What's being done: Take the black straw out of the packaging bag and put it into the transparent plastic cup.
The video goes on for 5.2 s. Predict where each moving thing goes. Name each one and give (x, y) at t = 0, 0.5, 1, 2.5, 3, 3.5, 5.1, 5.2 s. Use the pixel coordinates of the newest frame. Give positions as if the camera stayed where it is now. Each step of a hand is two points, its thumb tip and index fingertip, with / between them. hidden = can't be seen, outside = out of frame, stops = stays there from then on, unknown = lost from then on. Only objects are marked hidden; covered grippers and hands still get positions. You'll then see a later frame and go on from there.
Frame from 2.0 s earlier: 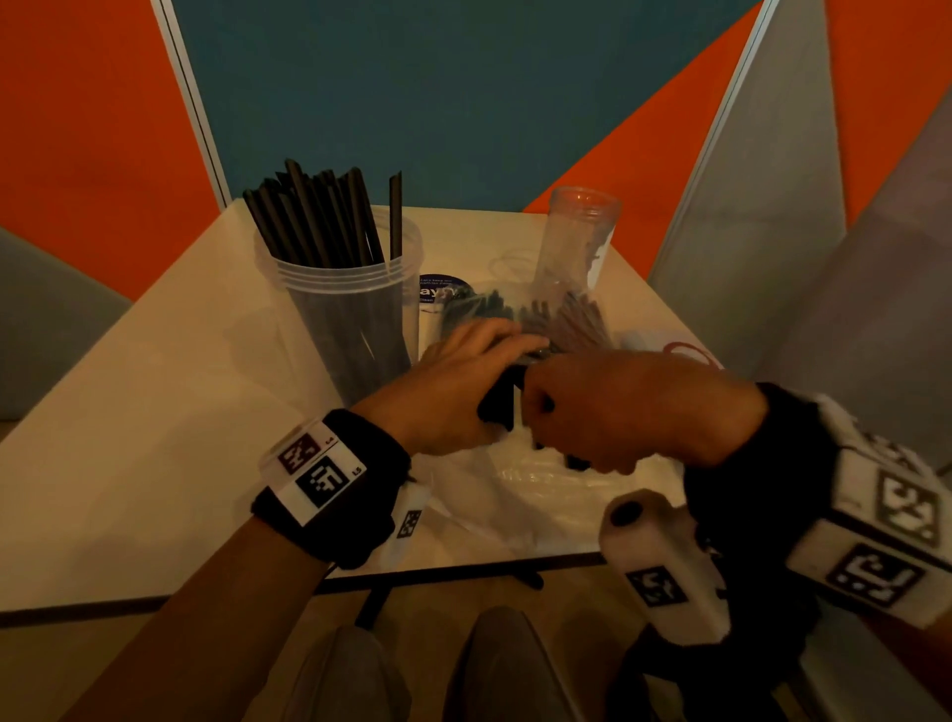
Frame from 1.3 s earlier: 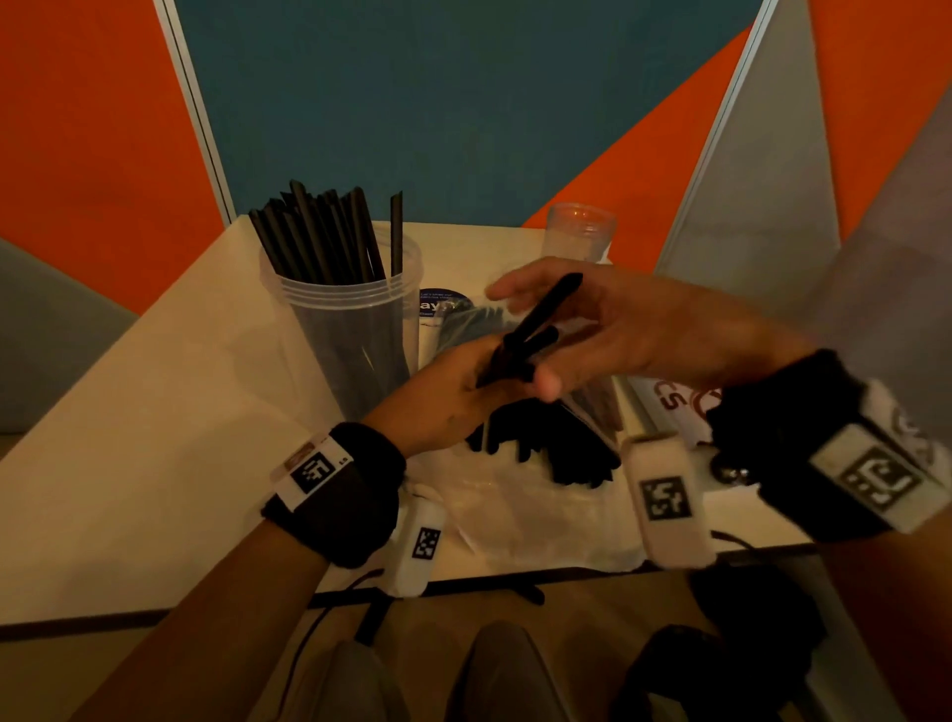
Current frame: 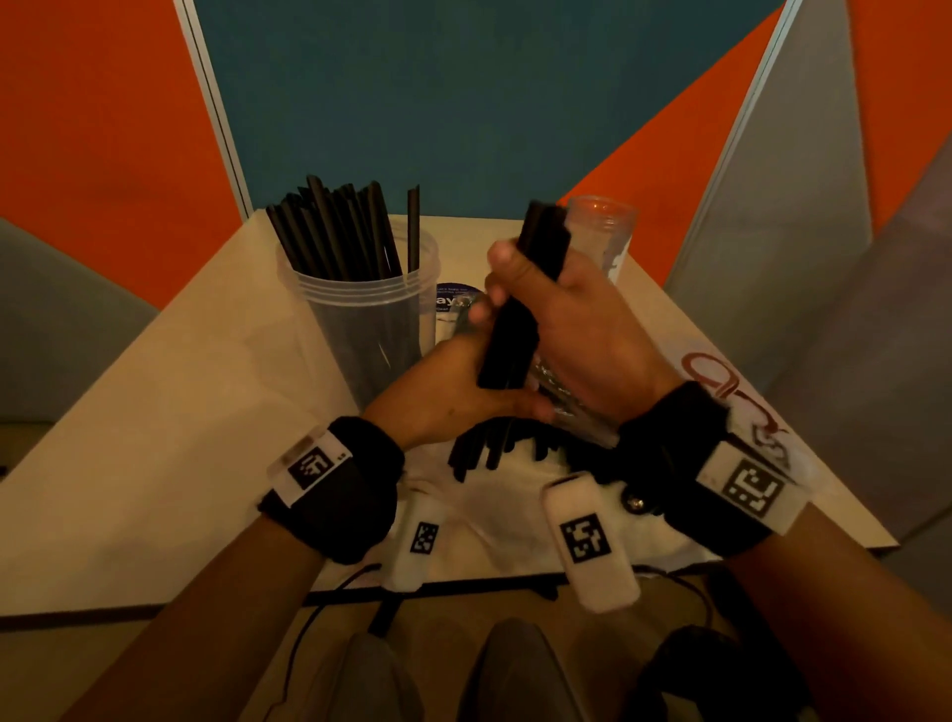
bunch of black straws: (516, 320) (450, 81) (372, 210) hidden hidden hidden hidden hidden
clear plastic bag of straws: (553, 421) (553, 421) (553, 421) (563, 378) (563, 377) (563, 376) (551, 412) (551, 412)
left hand: (555, 403)/(553, 350) (372, 285)/(351, 281) (373, 288)/(349, 290) (529, 378)/(548, 366) (531, 384)/(548, 374) (532, 385)/(546, 375) (653, 436)/(651, 402) (635, 412)/(642, 400)
right hand: (497, 246)/(494, 271) outside (317, 199)/(334, 217) (544, 442)/(547, 442) unknown

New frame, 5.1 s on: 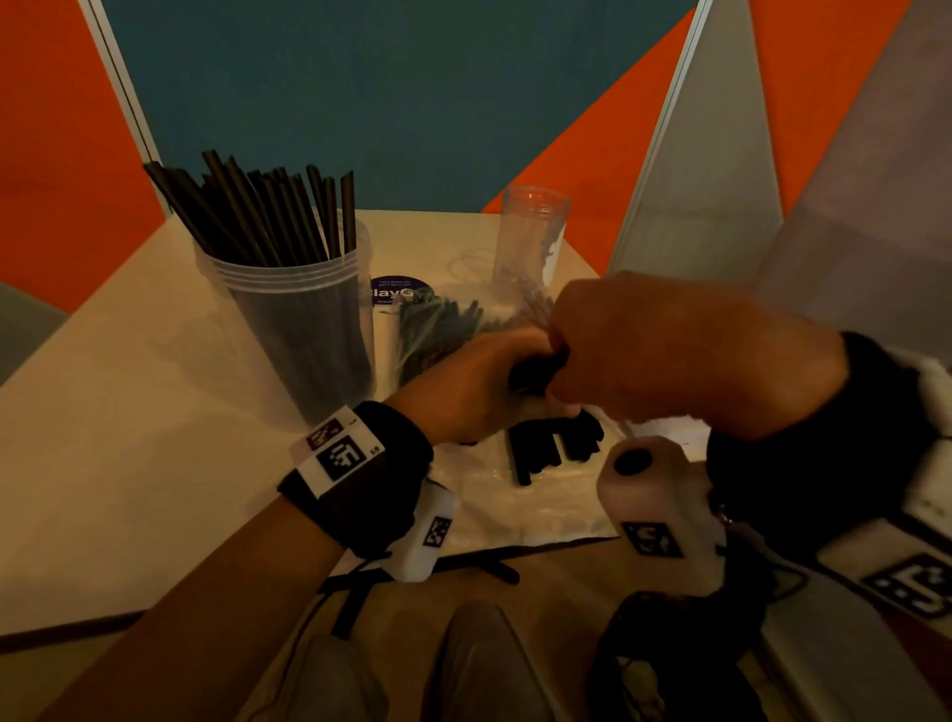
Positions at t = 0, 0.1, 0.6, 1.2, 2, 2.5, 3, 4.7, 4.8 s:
bunch of black straws: (533, 374) (516, 366) (489, 297) (483, 300) (422, 78) (309, 168) hidden hidden hidden
clear plastic bag of straws: (498, 395) (498, 395) (498, 395) (498, 395) (498, 395) (498, 395) (498, 395) (502, 370) (502, 371)
left hand: (580, 407)/(577, 376) (563, 386)/(568, 374) (526, 327)/(541, 310) (519, 371)/(520, 329) (328, 251)/(307, 240) (322, 260)/(293, 269) (325, 256)/(296, 269) (468, 376)/(479, 372) (467, 376)/(478, 372)
right hand: (545, 371)/(565, 369) (508, 368)/(534, 349) (437, 262)/(468, 208) (437, 258)/(439, 276) outside (254, 153)/(276, 183) (241, 134)/(228, 112) (472, 422)/(461, 422) (474, 424)/(472, 435)

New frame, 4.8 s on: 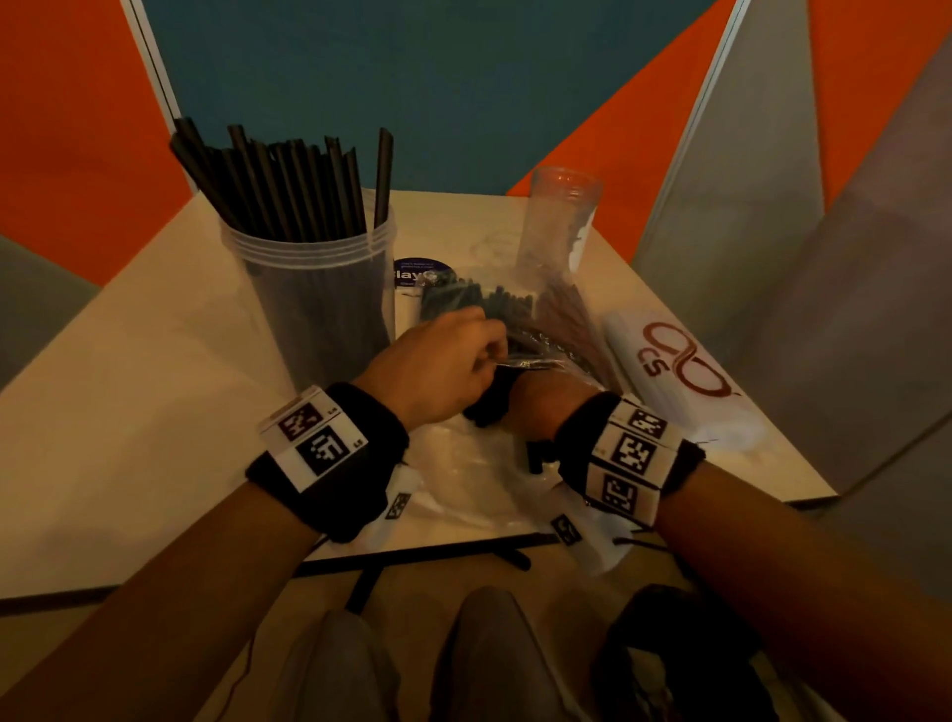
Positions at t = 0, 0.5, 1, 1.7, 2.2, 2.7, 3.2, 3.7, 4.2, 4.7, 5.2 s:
bunch of black straws: hidden hidden hidden (574, 375) (514, 290) (491, 287) (518, 282) (458, 65) (328, 115) hidden hidden
clear plastic bag of straws: (528, 357) (526, 360) (522, 356) (525, 383) stops
left hand: (493, 362)/(504, 358) (494, 372)/(505, 365) (498, 368)/(511, 364) (581, 394)/(601, 367) (545, 325)/(557, 318) (531, 354)/(529, 297) (543, 365)/(551, 349) (399, 264)/(370, 210) (324, 265)/(301, 251) stops
right hand: (498, 410)/(495, 421) (525, 440)/(519, 429) (526, 410)/(535, 427) (514, 356)/(575, 404) (464, 253)/(467, 236) (433, 265)/(441, 268) (467, 225)/(485, 265) outside (263, 91)/(300, 138) (237, 121)/(232, 73) (284, 161)/(266, 96)

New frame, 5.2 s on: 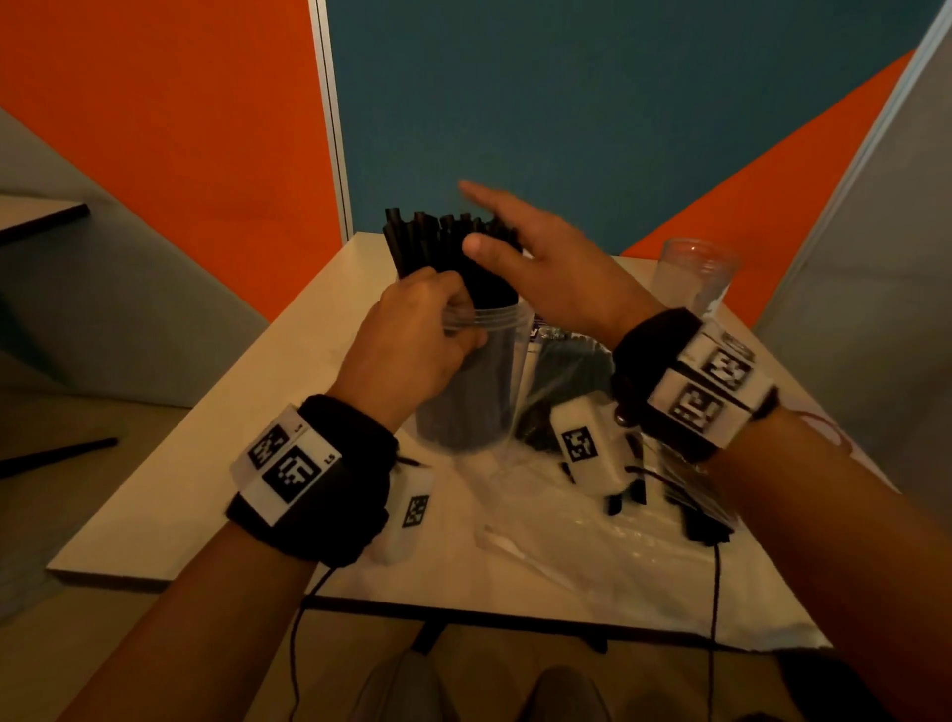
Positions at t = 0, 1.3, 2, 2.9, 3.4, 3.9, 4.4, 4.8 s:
bunch of black straws: hidden hidden hidden (674, 401) (659, 382) (680, 384) (635, 361) (622, 369)
clear plastic bag of straws: (595, 432) (651, 417) (648, 419) (620, 446) stops
left hand: (481, 329)/(468, 310) (621, 422)/(632, 419) (624, 423)/(632, 420) (713, 422)/(708, 409) (673, 436)/(693, 367) (725, 466)/(727, 369) (658, 416)/(667, 361) (642, 418)/(641, 365)
right hand: (468, 242)/(459, 187) (605, 461)/(605, 458) (621, 470)/(615, 481) (755, 388)/(704, 389) (628, 388)/(629, 374) (653, 349)/(654, 349) (594, 323)/(612, 321) (592, 334)/(591, 347)

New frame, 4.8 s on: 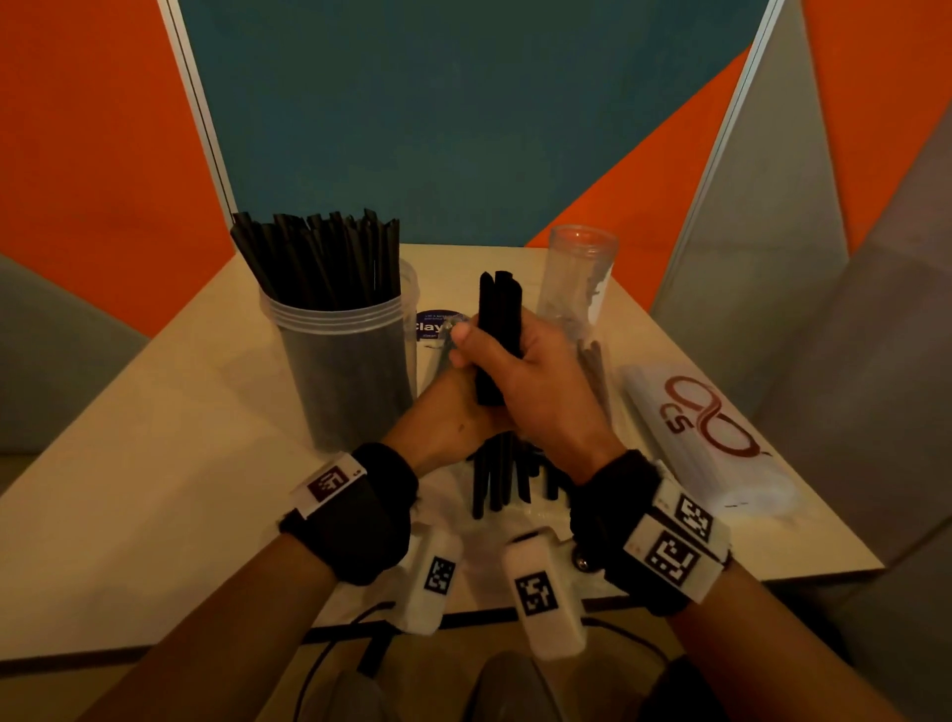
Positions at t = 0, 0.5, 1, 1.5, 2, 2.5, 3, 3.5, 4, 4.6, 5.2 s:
bunch of black straws: (497, 357) (444, 115) (373, 214) hidden hidden hidden hidden hidden hidden hidden hidden
clear plastic bag of straws: (528, 439) (528, 439) (528, 439) (528, 439) (528, 439) (528, 439) (528, 439) (534, 413) (548, 398) (544, 401) (539, 405)
left hand: (523, 402)/(520, 351) (338, 198)/(312, 189) (338, 263)/(210, 196) (341, 257)/(314, 208) (343, 213)/(301, 179) (327, 212)/(313, 182) (335, 209)/(311, 161) (489, 443)/(508, 404) (499, 377)/(507, 373) (495, 386)/(502, 383) (489, 389)/(494, 388)
right hand: (459, 326)/(461, 339) outside (327, 194)/(355, 227) (335, 292)/(331, 220) (321, 265)/(361, 182) (344, 214)/(340, 187) (387, 218)/(393, 192) (540, 323)/(522, 323) (450, 449)/(451, 405) (448, 454)/(440, 405) (474, 457)/(462, 435)

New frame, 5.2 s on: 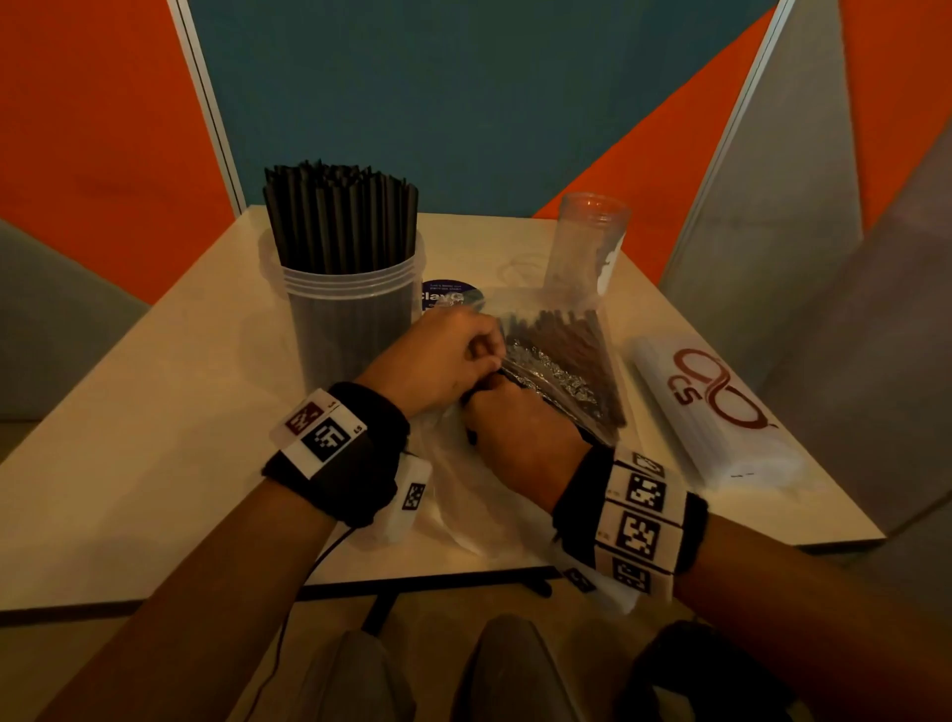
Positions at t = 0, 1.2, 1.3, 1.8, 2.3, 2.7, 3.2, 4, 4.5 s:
bunch of black straws: hidden (499, 303) (504, 312) (501, 306) (429, 64) (383, 166) hidden hidden hidden
clear plastic bag of straws: (547, 375) (528, 410) (528, 410) (528, 410) (528, 410) (528, 410) (528, 410) (536, 390) (552, 370)
left hand: (499, 357)/(504, 355) (533, 333)/(546, 298) (537, 372)/(542, 354) (535, 388)/(536, 349) (352, 264)/(345, 266) (353, 261)/(342, 271) (353, 264)/(345, 273) (491, 423)/(500, 363) (497, 357)/(501, 363)
right hand: (482, 424)/(470, 403) (477, 257)/(478, 260) (481, 264)/(482, 261) (462, 286)/(461, 296) outside (337, 171)/(362, 159) (333, 161)/(334, 183) (510, 281)/(478, 292) (460, 409)/(479, 399)

